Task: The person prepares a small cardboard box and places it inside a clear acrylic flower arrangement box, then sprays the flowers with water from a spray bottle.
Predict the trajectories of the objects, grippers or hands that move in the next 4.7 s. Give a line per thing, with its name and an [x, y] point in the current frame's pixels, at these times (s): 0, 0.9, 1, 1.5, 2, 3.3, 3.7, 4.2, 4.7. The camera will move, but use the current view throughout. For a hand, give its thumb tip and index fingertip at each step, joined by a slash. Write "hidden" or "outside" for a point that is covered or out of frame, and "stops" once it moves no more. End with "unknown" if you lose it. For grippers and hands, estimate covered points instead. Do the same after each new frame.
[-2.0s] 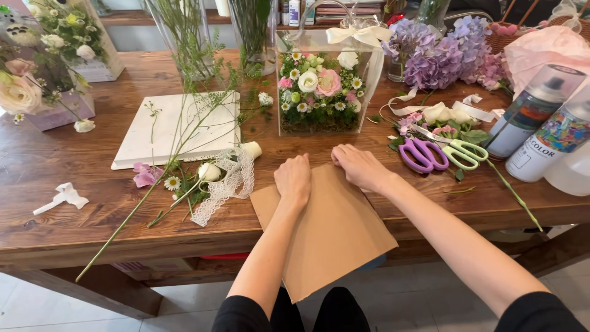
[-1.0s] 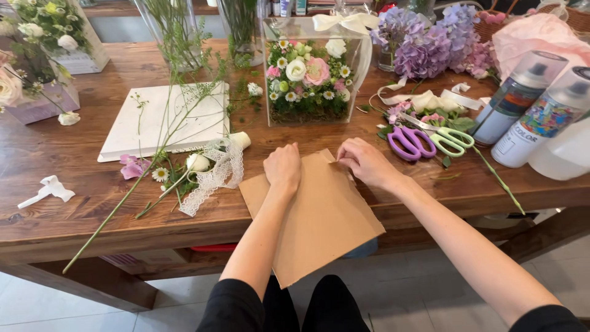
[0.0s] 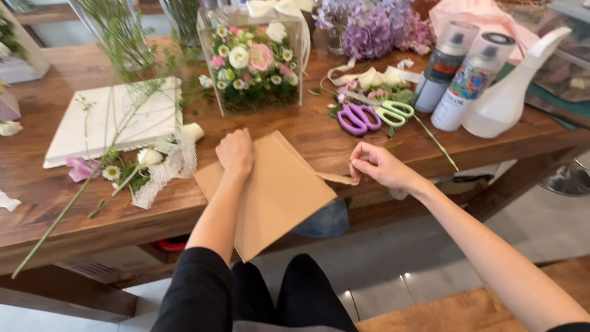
square acrylic panel with brown paper backing: [265, 192] [269, 192] [269, 192] [271, 194] [271, 197] [269, 196] [270, 180] [289, 163] [287, 174]
large sheet of brown protective paper: [264, 193] [268, 193] [268, 193] [270, 194] [271, 197] [269, 196] [270, 180] [289, 166] [287, 176]
small torn strip of brown paper: [337, 178] [389, 165] [389, 138] hidden hidden hidden hidden hidden hidden
left hand: [244, 128]/[241, 142] [245, 129]/[244, 144] [244, 130]/[244, 144] [243, 130]/[243, 145] [242, 130]/[243, 146] [239, 125]/[240, 140] [249, 94]/[250, 115] [313, 96]/[305, 108] [296, 71]/[303, 92]
right hand: [351, 163]/[350, 164] [393, 150]/[386, 155] [394, 125]/[388, 123] [316, 114]/[310, 109] [266, 135]/[267, 133] [264, 147]/[265, 147] [307, 97]/[289, 105] [325, 101]/[319, 108] [313, 93]/[302, 111]

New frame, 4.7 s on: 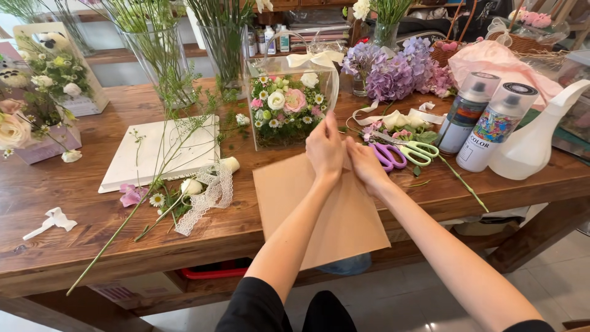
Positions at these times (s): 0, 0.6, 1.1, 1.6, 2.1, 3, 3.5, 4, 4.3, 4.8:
square acrylic panel with brown paper backing: [319, 207] [329, 196] [341, 187] [343, 182] [316, 158] [244, 163] [238, 164] [260, 163] [259, 159] [262, 159]
large sheet of brown protective paper: [319, 208] [329, 199] [341, 189] [342, 185] [312, 166] [258, 155] [249, 160] [251, 164] [253, 153] [253, 156]
left hand: [333, 114]/[338, 132] [325, 112]/[335, 137] [324, 119]/[336, 143] [319, 128]/[330, 153] [323, 96]/[295, 105] [277, 101]/[266, 101] [268, 106]/[262, 102] [282, 99]/[276, 102] [303, 95]/[286, 90] [287, 95]/[279, 91]
right hand: [345, 133]/[334, 149] [345, 129]/[342, 138] [360, 129]/[361, 139] [367, 128]/[366, 141] [376, 114]/[367, 128] [276, 124]/[264, 132] [272, 146]/[267, 116] [281, 129]/[270, 126] [289, 122]/[278, 115] [297, 124]/[289, 118]

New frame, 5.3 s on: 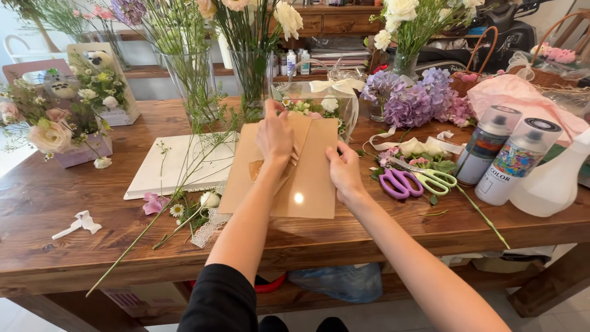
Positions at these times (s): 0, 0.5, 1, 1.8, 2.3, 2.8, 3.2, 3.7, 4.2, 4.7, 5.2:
square acrylic panel with brown paper backing: [281, 169] [269, 176] [263, 184] [270, 194] [279, 189] [279, 200] [264, 190] [267, 192] [300, 201] [360, 210] [391, 201]
large sheet of brown protective paper: [269, 166] [248, 174] [236, 172] [224, 184] [235, 175] [238, 165] [219, 162] [217, 168] [246, 159] [178, 152] [172, 117]
left hand: [287, 112]/[282, 109] [239, 123]/[236, 123] [209, 140]/[206, 139] [270, 129]/[267, 128] [280, 123]/[276, 118] [316, 125]/[311, 117] [261, 116]/[259, 115] [241, 114]/[238, 114] [219, 112]/[217, 115] [110, 111]/[96, 102] [146, 106]/[115, 99]
right hand: [328, 146]/[325, 138] [311, 159]/[312, 149] [306, 167]/[307, 157] [317, 178]/[320, 169] [348, 166]/[324, 171] [295, 172]/[296, 166] [282, 178]/[283, 175] [289, 186]/[288, 183] [331, 190]/[327, 186] [395, 194]/[380, 192] [426, 192]/[410, 194]

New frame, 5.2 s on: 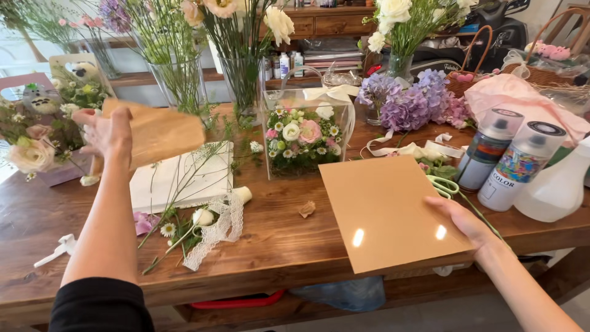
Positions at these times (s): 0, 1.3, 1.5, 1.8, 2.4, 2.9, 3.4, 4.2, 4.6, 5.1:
square acrylic panel with brown paper backing: [392, 212] [403, 193] [399, 193] [402, 194] [351, 194] [326, 186] [325, 190] [310, 164] [323, 164] [336, 190]
large sheet of brown protective paper: [155, 134] [196, 166] [174, 186] [180, 189] stops
left hand: [128, 122]/[93, 115] [178, 157]/[148, 143] [222, 179]/[231, 163] [223, 177]/[216, 197] [277, 151]/[299, 161] [249, 144]/[285, 157] [253, 161]/[283, 161] [235, 139]/[261, 134] [247, 133]/[271, 136] [271, 143]/[293, 144]
right hand: [429, 202]/[411, 204] [462, 187]/[435, 193] [457, 187]/[433, 193] [462, 188]/[436, 194] [390, 197]/[379, 200] [368, 182]/[355, 189] [374, 170]/[352, 183] [392, 127]/[368, 138] [407, 149]/[359, 142] [388, 189]/[387, 188]

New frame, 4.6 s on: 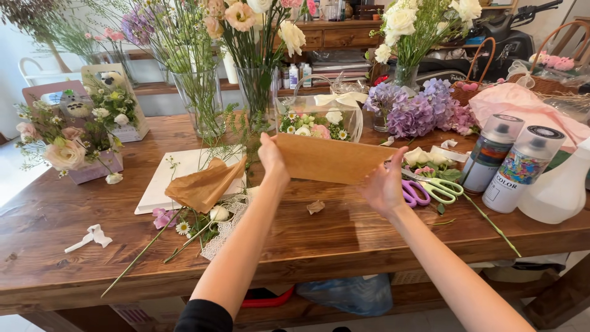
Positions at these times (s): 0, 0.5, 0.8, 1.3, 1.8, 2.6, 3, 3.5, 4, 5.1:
square acrylic panel with brown paper backing: [334, 160] [345, 185] [358, 195] [351, 196] [359, 206] [384, 214] [369, 206] [323, 192] [328, 216] [322, 219]
left hand: [264, 132]/[285, 135] [286, 141]/[306, 142] [291, 158]/[301, 152] [302, 156]/[322, 163] [320, 133]/[336, 136] [381, 135]/[386, 135] [329, 134]/[340, 144] [278, 137]/[281, 150] [345, 142]/[332, 147] [345, 149]/[335, 154]
right hand: [410, 143]/[367, 140] [393, 183]/[393, 183] [405, 181]/[389, 183] [397, 183]/[387, 186] [382, 184]/[360, 197] [390, 189]/[379, 188] [387, 182]/[380, 175] [379, 180]/[381, 165] [370, 154]/[367, 148] [367, 162]/[369, 158]

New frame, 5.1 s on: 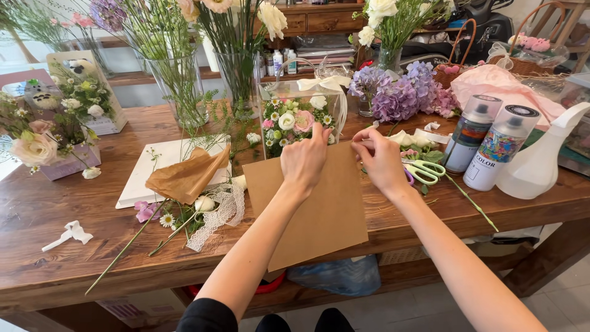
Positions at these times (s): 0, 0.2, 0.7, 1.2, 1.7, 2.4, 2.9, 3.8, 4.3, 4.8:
square acrylic panel with brown paper backing: [308, 204] [307, 205] [311, 207] [309, 204] [308, 204] [307, 203] [312, 198] [322, 167] [306, 175] [304, 176]
left hand: [329, 132]/[319, 138] [331, 135]/[320, 141] [333, 136]/[322, 141] [324, 126]/[315, 134] [320, 128]/[311, 134] [322, 133]/[313, 140] [331, 128]/[322, 135] [358, 116]/[350, 115] [336, 117]/[329, 119] [338, 123]/[328, 130]
right hand: [352, 144]/[353, 141] [353, 145]/[353, 144] [357, 146]/[357, 146] [349, 145]/[351, 136] [346, 143]/[344, 142] [347, 143]/[348, 142] [356, 139]/[351, 142] [382, 146]/[380, 144] [361, 146]/[364, 138] [356, 144]/[360, 126]

